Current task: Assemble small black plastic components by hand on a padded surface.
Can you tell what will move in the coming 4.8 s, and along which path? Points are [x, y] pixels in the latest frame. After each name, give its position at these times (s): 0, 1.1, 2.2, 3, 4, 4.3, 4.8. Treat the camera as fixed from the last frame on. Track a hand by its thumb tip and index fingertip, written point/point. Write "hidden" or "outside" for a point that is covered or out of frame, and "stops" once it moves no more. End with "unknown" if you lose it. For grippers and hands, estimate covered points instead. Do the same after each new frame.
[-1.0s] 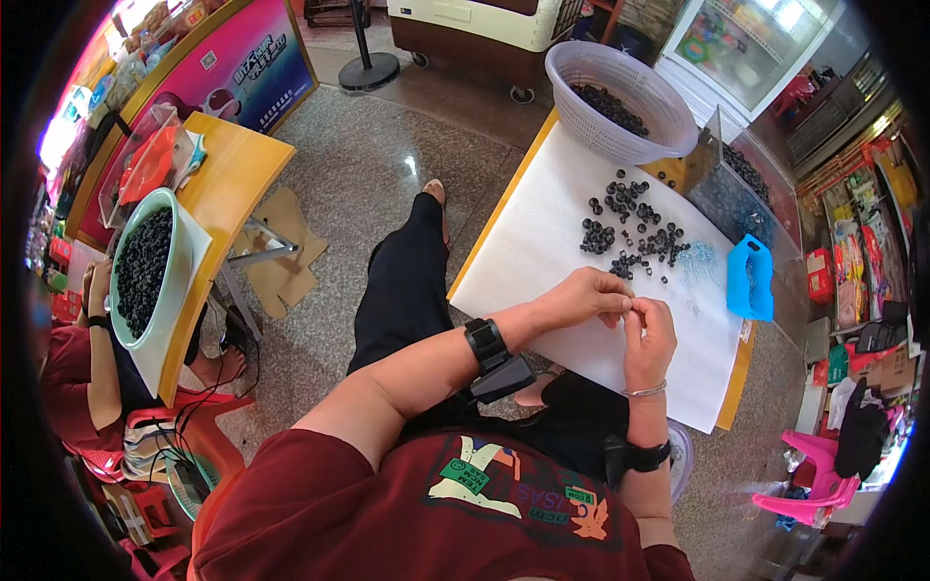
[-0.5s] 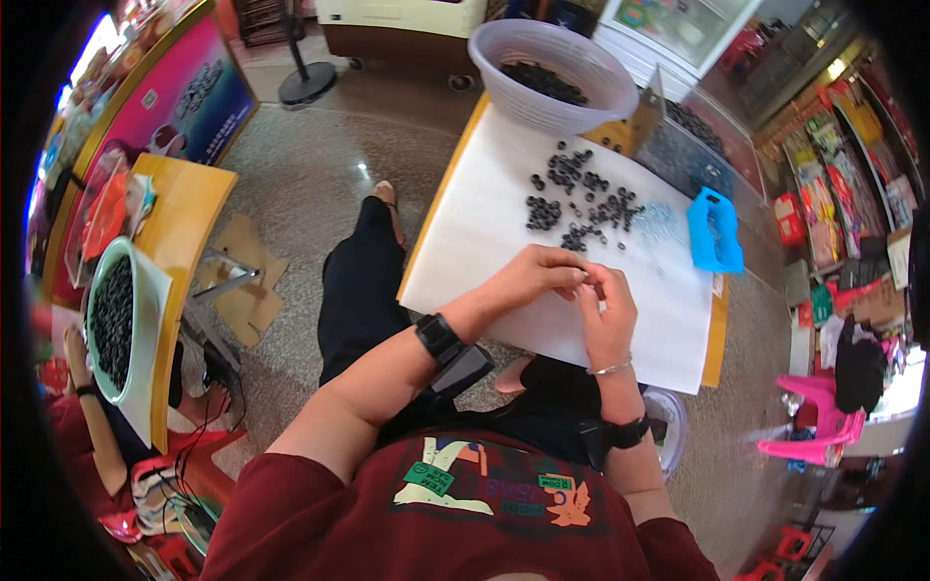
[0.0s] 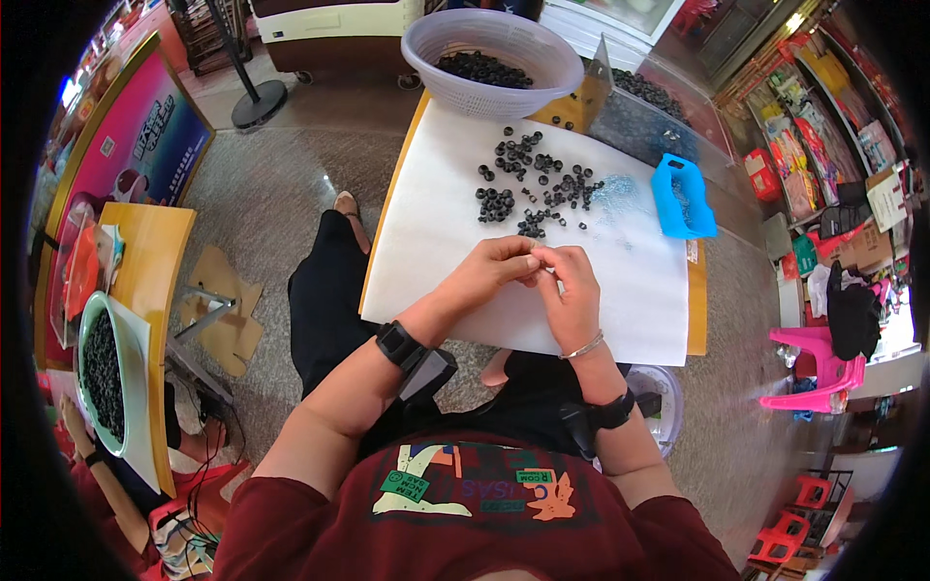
small black plastic component: [548, 269] hidden [537, 238] hidden hidden hidden hidden
left hand: [538, 259]/[547, 260] [513, 231]/[526, 238] [520, 240]/[535, 238] [528, 250]/[541, 246] [527, 249]/[539, 244] [534, 251]/[546, 246] [544, 258]/[554, 254]
right hand: [544, 270]/[540, 252] [570, 274]/[569, 266] [542, 247]/[543, 233] [600, 213]/[600, 207] [583, 224]/[587, 217] [590, 222]/[593, 218] [599, 227]/[601, 224]

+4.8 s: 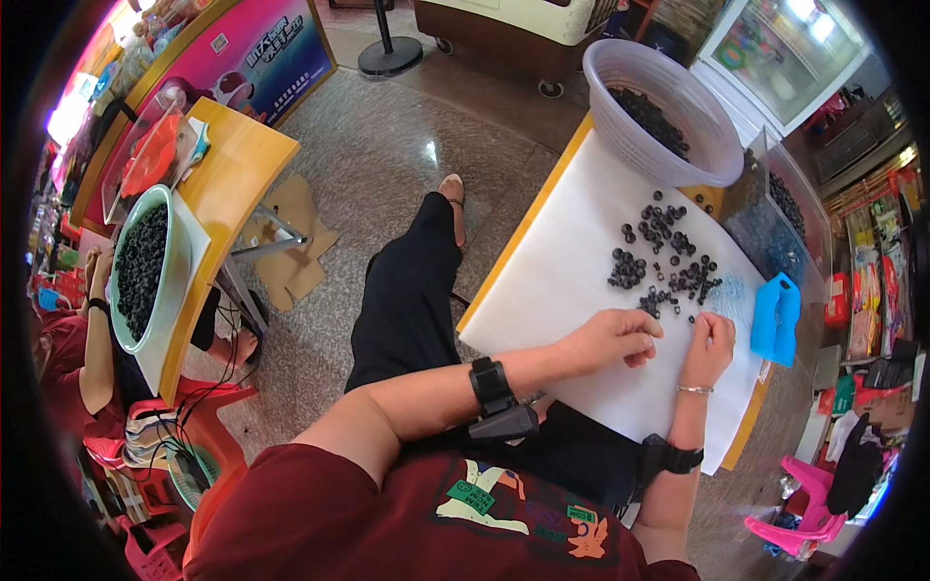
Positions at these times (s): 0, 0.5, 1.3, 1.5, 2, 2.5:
left hand: [648, 340]/[657, 338] [650, 345]/[659, 344] [632, 310]/[644, 308] [625, 308]/[636, 304] [617, 305]/[628, 298] [620, 303]/[629, 297]
right hand: [700, 321]/[702, 319] [702, 329]/[703, 329] [696, 320]/[697, 322] [693, 319]/[694, 321] [685, 330]/[688, 329] [680, 333]/[683, 331]

